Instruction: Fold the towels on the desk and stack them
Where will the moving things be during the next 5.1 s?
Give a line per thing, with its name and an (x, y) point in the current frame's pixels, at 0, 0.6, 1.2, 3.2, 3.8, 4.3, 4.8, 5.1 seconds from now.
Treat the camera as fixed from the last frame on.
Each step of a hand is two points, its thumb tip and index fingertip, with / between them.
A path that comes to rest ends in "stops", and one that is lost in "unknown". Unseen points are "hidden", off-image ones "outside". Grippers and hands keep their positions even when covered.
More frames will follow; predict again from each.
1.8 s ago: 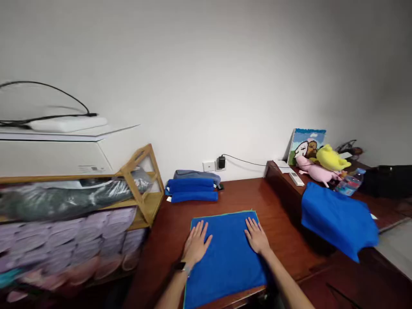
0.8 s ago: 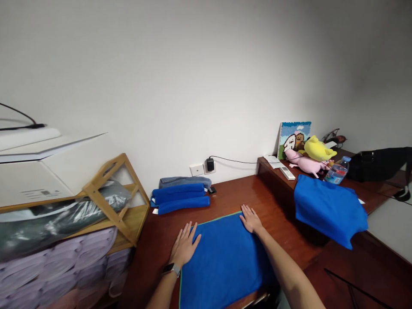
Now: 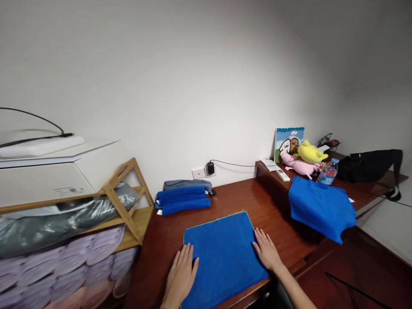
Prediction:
blue towel with green trim: (223, 256) (223, 256) (220, 253) (322, 207) stops
long blue towel with white tag: (186, 205) (186, 205) (186, 205) (186, 205) (181, 207) (180, 207) (176, 221) (176, 220)
left hand: (194, 262)/(191, 246) (196, 233)/(190, 224) (185, 229)/(186, 227) (167, 250)/(169, 239) (167, 251)/(170, 240) (167, 250)/(170, 239) (155, 240)/(163, 229) (169, 223)/(172, 219)
right hand: (253, 243)/(253, 230) (237, 217)/(238, 209) (242, 214)/(240, 211) (218, 231)/(218, 239) (202, 199)/(203, 200) (180, 186)/(176, 187) (181, 182)/(173, 180) (184, 179)/(179, 177)

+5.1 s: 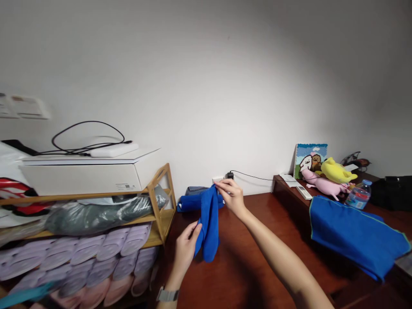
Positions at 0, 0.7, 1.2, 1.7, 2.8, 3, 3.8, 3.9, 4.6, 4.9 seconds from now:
long blue towel with white tag: (209, 223) (207, 236) (254, 261) (267, 272) (240, 268) stops
left hand: (199, 226)/(199, 223) (153, 220)/(154, 219) (162, 261)/(163, 264) (146, 265)/(155, 259) (182, 298)/(179, 285) unknown
right hand: (218, 186)/(213, 183) (257, 187)/(259, 188) (332, 207)/(320, 205) (343, 216)/(333, 211) (284, 257)/(282, 247) (285, 258)/(283, 248) (233, 257)/(231, 243) (207, 264)/(208, 248) (281, 235)/(283, 227) (252, 239)/(252, 227)

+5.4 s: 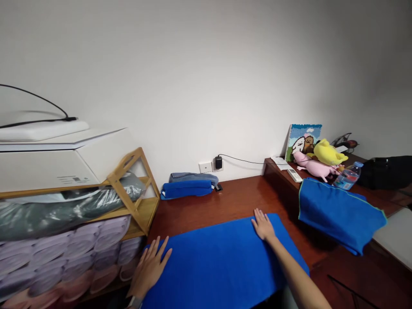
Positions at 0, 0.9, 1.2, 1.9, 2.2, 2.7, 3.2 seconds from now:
left hand: (166, 253)/(164, 239) (173, 248)/(170, 234) (176, 242)/(173, 229) (181, 294)/(181, 270) (182, 287)/(181, 267) (173, 265)/(170, 247) (168, 252)/(166, 239)
right hand: (251, 220)/(253, 210) (245, 222)/(247, 212) (268, 215)/(272, 208) (258, 253)/(258, 238) (281, 242)/(285, 233) (228, 243)/(231, 229) (246, 229)/(248, 218)

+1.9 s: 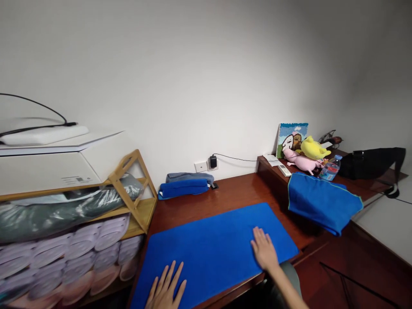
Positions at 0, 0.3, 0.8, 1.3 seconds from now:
left hand: (181, 284)/(181, 263) (182, 278)/(180, 261) (172, 259)/(169, 244) (168, 248)/(165, 236)
right hand: (251, 242)/(252, 230) (273, 231)/(276, 223) (224, 236)/(227, 223) (240, 222)/(243, 212)

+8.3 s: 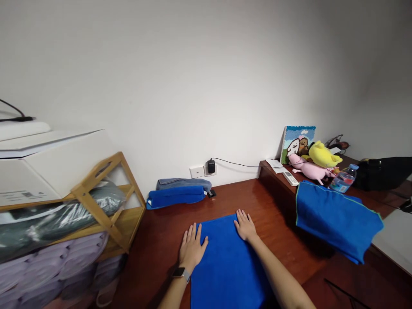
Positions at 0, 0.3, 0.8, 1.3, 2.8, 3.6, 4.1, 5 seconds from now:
left hand: (206, 237)/(200, 224) (213, 234)/(212, 221) (212, 236)/(212, 223) (203, 248)/(200, 234) (215, 303)/(215, 278) (221, 283)/(222, 263) (215, 280)/(215, 258) (206, 267)/(203, 250)
right hand: (235, 221)/(236, 211) (218, 230)/(217, 219) (226, 226)/(225, 216) (237, 229)/(237, 219) (266, 277)/(267, 270) (227, 274)/(227, 254) (233, 266)/(234, 248) (234, 246)/(235, 233)

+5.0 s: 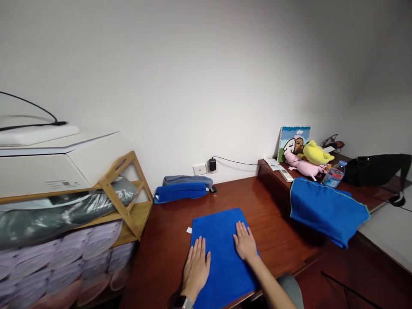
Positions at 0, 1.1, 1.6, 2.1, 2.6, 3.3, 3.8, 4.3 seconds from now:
long blue towel with white tag: (223, 254) (223, 254) (223, 254) (223, 254) (223, 254) (222, 249) (273, 249) (327, 211)
left hand: (208, 253)/(205, 239) (206, 228)/(203, 219) (220, 261)/(220, 245) (219, 277)/(218, 257) (191, 280)/(189, 263) (196, 222)/(195, 222) (239, 212)/(232, 206) (276, 173)/(275, 173)
right hand: (233, 236)/(234, 224) (223, 223)/(224, 213) (227, 251)/(226, 236) (231, 270)/(229, 250) (257, 250)/(256, 240) (233, 210)/(235, 214) (313, 235)/(311, 234) (361, 183)/(367, 185)

